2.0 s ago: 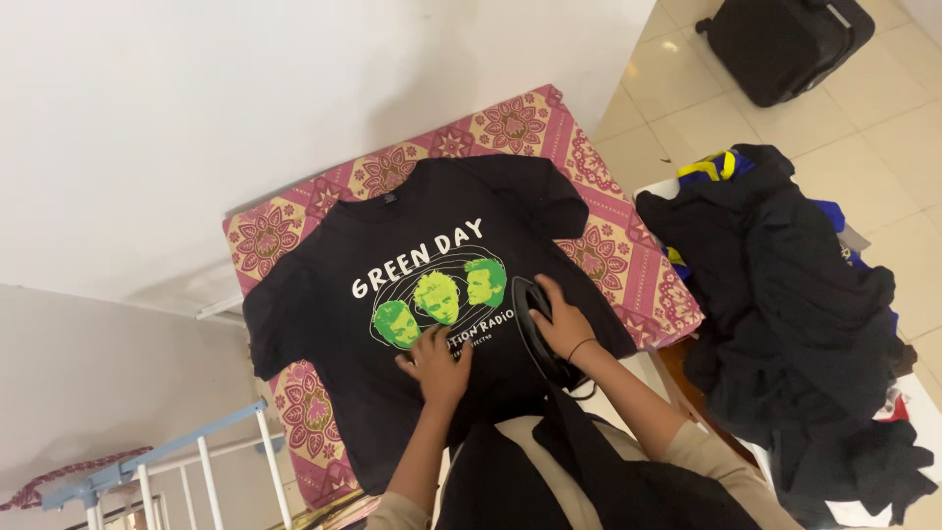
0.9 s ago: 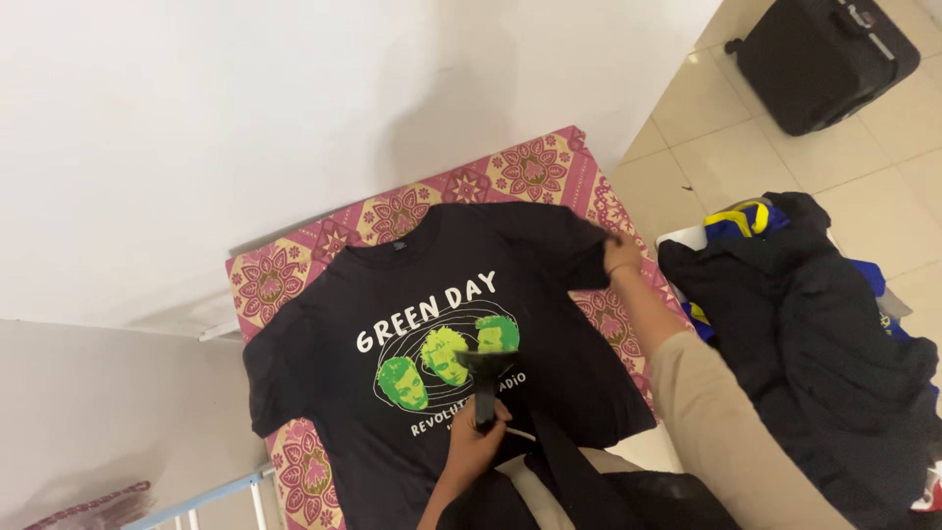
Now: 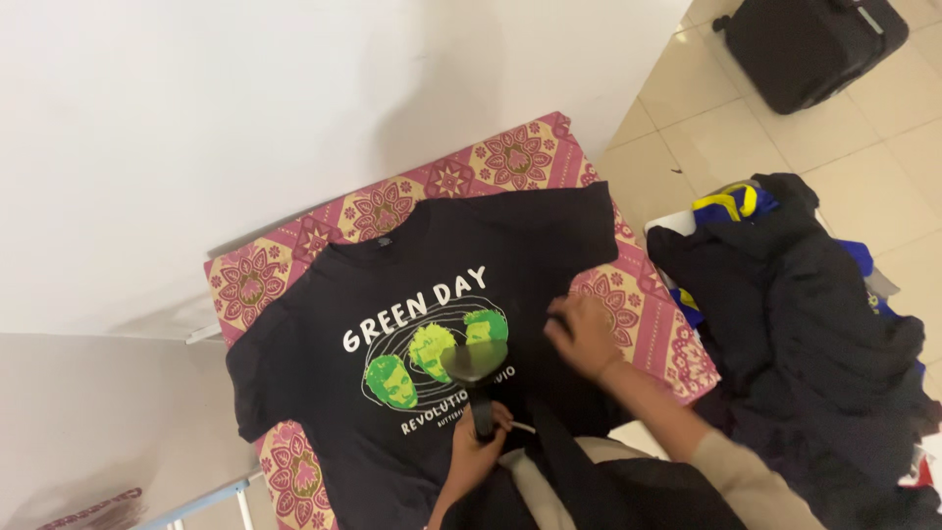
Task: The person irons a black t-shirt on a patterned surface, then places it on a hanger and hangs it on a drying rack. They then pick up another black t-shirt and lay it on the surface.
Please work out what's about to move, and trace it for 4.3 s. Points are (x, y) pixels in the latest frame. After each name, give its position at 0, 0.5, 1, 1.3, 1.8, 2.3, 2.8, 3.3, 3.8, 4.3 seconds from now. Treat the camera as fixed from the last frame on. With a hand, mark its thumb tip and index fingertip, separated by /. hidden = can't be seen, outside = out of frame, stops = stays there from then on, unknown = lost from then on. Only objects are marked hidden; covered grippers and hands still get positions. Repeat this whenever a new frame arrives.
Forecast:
black clothes iron: (477, 378) (509, 307) (546, 292) (567, 244) (569, 219) (581, 276) (584, 231) (575, 327) (584, 296) (588, 257)
left hand: (501, 431)/(504, 426) (550, 338)/(531, 306) (478, 324)/(445, 295) (482, 326)/(449, 297) (478, 327)/(446, 297) (478, 326)/(446, 296) (473, 323)/(441, 295) (472, 323)/(440, 291) (480, 339)/(447, 294) (475, 335)/(446, 295)
right hand: (552, 329)/(557, 311) (523, 355)/(530, 323) (550, 286)/(576, 249) (577, 230)/(599, 197) (581, 204)/(604, 174) (596, 269)/(621, 242) (597, 219)/(619, 195) (593, 329)/(618, 308) (599, 292)/(614, 272) (609, 246)/(620, 226)

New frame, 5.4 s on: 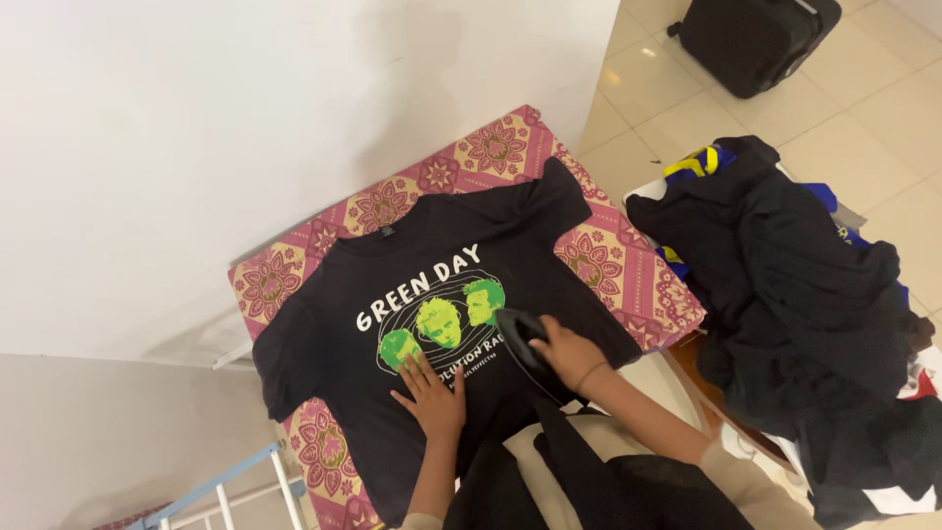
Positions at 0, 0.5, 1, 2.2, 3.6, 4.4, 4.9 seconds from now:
black clothes iron: (531, 346) (589, 307) (615, 300) (601, 278) (616, 302) (619, 262) (624, 265)
left hand: (458, 368)/(417, 352) (459, 373)/(423, 354) (455, 371)/(420, 353) (460, 371)/(423, 354) (458, 230)/(458, 226) (500, 185)/(496, 180) (533, 161)/(523, 151)
right hand: (535, 342)/(545, 319) (600, 296)/(615, 287) (612, 280)/(635, 273) (599, 250)/(617, 252) (632, 301)/(640, 304) (631, 273)/(639, 271) (638, 271)/(643, 274)

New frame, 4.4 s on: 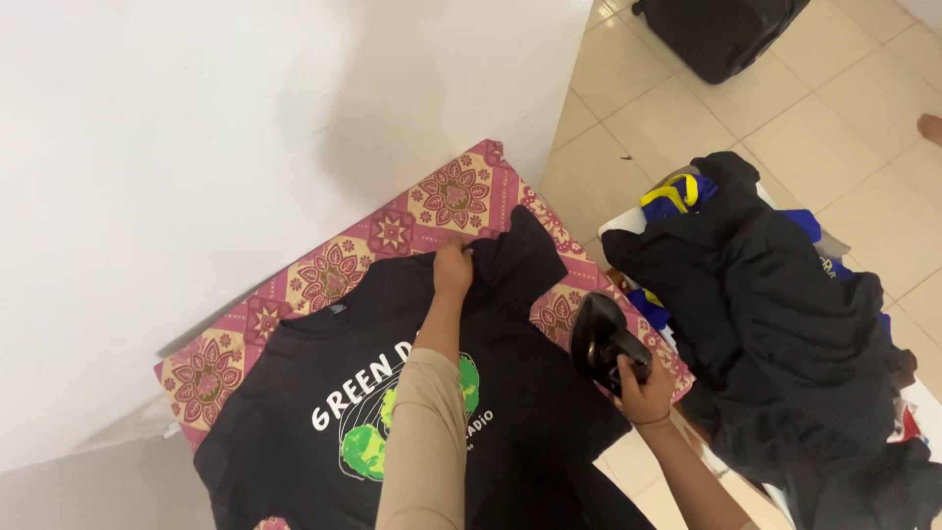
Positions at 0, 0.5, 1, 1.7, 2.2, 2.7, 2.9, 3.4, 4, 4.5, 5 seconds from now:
black clothes iron: (606, 344) (612, 349) (611, 345) (613, 343) (617, 348) (621, 351) (636, 372) (632, 367) (581, 325) (466, 290) (526, 264)
black Green Day t-shirt: (400, 409) (402, 409) (395, 399) (402, 401) (410, 402) (410, 402) (410, 402) (410, 402) (410, 402) (409, 398) (421, 401)
left hand: (469, 248)/(464, 242) (504, 220)/(492, 209) (544, 220)/(533, 181) (573, 266)/(562, 227) (471, 462)/(440, 429) (458, 471)/(419, 444) (457, 470)/(418, 443) (461, 473)/(420, 442) (460, 480)/(420, 437) (386, 302)/(381, 289) (388, 269)/(382, 260)
right hand: (620, 359)/(629, 354) (628, 359)/(633, 360) (629, 357)/(634, 362) (631, 355)/(636, 351) (633, 357)/(643, 345) (627, 374)/(646, 360) (637, 391)/(641, 388) (625, 398)/(636, 390) (578, 344)/(601, 327) (459, 276)/(481, 265) (525, 247)/(552, 241)

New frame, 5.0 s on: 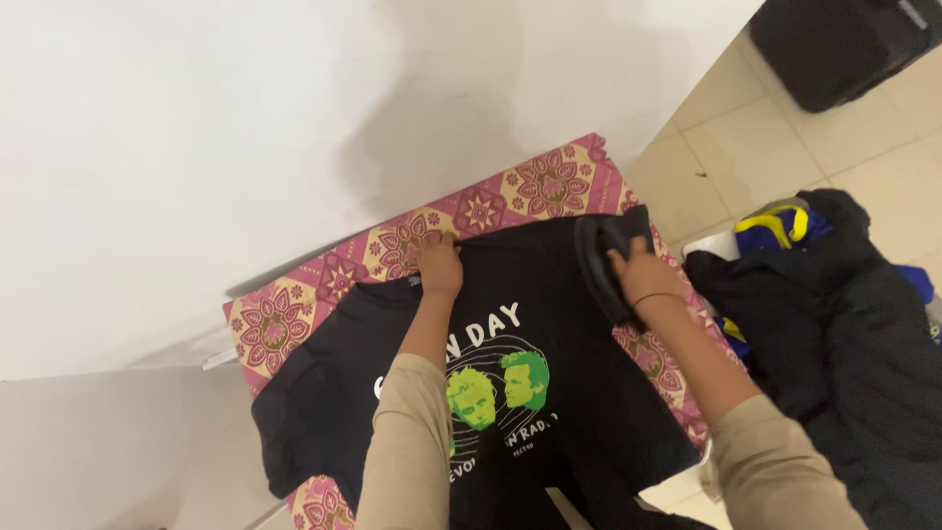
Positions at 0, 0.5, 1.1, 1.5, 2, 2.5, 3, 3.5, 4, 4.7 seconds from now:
black clothes iron: (606, 269) (681, 303) (679, 364) (691, 369) (691, 366) (694, 376) (743, 362) (745, 444) (729, 398) (729, 415)
black Green Day t-shirt: (464, 386) (479, 392) (479, 392) (479, 392) (479, 392) (479, 392) (476, 359) (475, 363) (479, 360) (480, 375)
left hand: (458, 250)/(453, 239) (499, 406)/(529, 387) outside outside outside outside outside outside/(385, 529) outside/(389, 522) outside
right hand: (610, 252)/(637, 251) (686, 276)/(715, 280) (677, 326)/(704, 321) (685, 325)/(711, 320) (681, 323)/(706, 311) (700, 343)/(726, 336) (756, 349)/(760, 344) (733, 413)/(733, 404) (720, 377)/(727, 370) (652, 452)/(680, 445)

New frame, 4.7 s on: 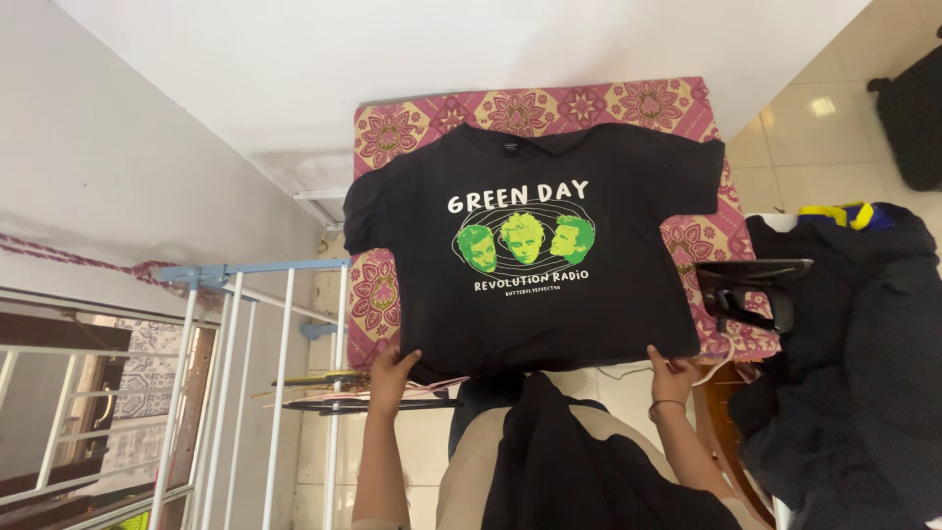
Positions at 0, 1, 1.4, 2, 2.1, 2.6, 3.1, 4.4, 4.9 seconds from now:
black Green Day t-shirt: (521, 241) (514, 250) (522, 249) (519, 251) (522, 256) (526, 265) (538, 269) (507, 266) (507, 266)
black plastic hanger: (358, 406) (358, 406) (358, 406) (358, 406) (358, 406) (358, 406) (358, 406) (337, 438) (335, 469)
left hand: (418, 352)/(415, 353) (424, 387)/(420, 382) (432, 398)/(433, 393) (431, 422)/(435, 405) (430, 423)/(434, 410) (432, 431)/(419, 414) (426, 443)/(412, 429) (334, 412)/(331, 414) (331, 438)/(326, 442)
right hand: (650, 340)/(674, 350) (682, 345)/(680, 339) (651, 355)/(655, 365) (670, 365)/(666, 369) (667, 375)/(669, 390) (661, 385)/(683, 398) (646, 391)/(669, 400) (399, 421)/(395, 399) (411, 447)/(389, 428)

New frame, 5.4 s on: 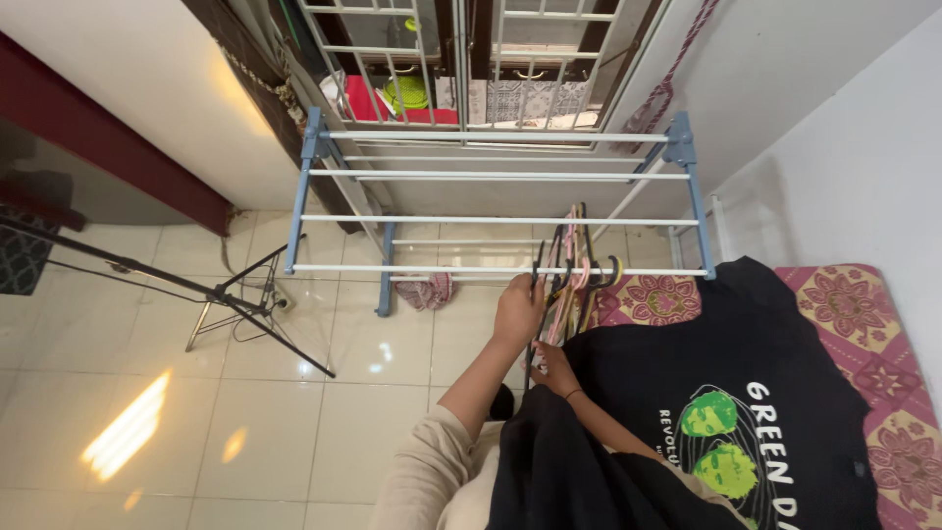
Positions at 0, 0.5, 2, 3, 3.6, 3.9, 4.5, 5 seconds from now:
black Green Day t-shirt: (721, 449) (721, 449) (721, 449) (747, 425) (737, 427) (742, 430) (759, 434) (765, 434)
black plastic hanger: (536, 312) (531, 318) (799, 474) outside outside outside outside outside
left hand: (541, 280)/(532, 290) (517, 335)/(510, 344) (789, 525)/(777, 518) (873, 324)/(880, 313) (892, 344)/(903, 341) (915, 339)/(908, 335) outside outside
right hand: (518, 363)/(529, 335) (516, 378)/(513, 349) outside/(766, 512) outside outside outside outside (871, 463)/(887, 473)

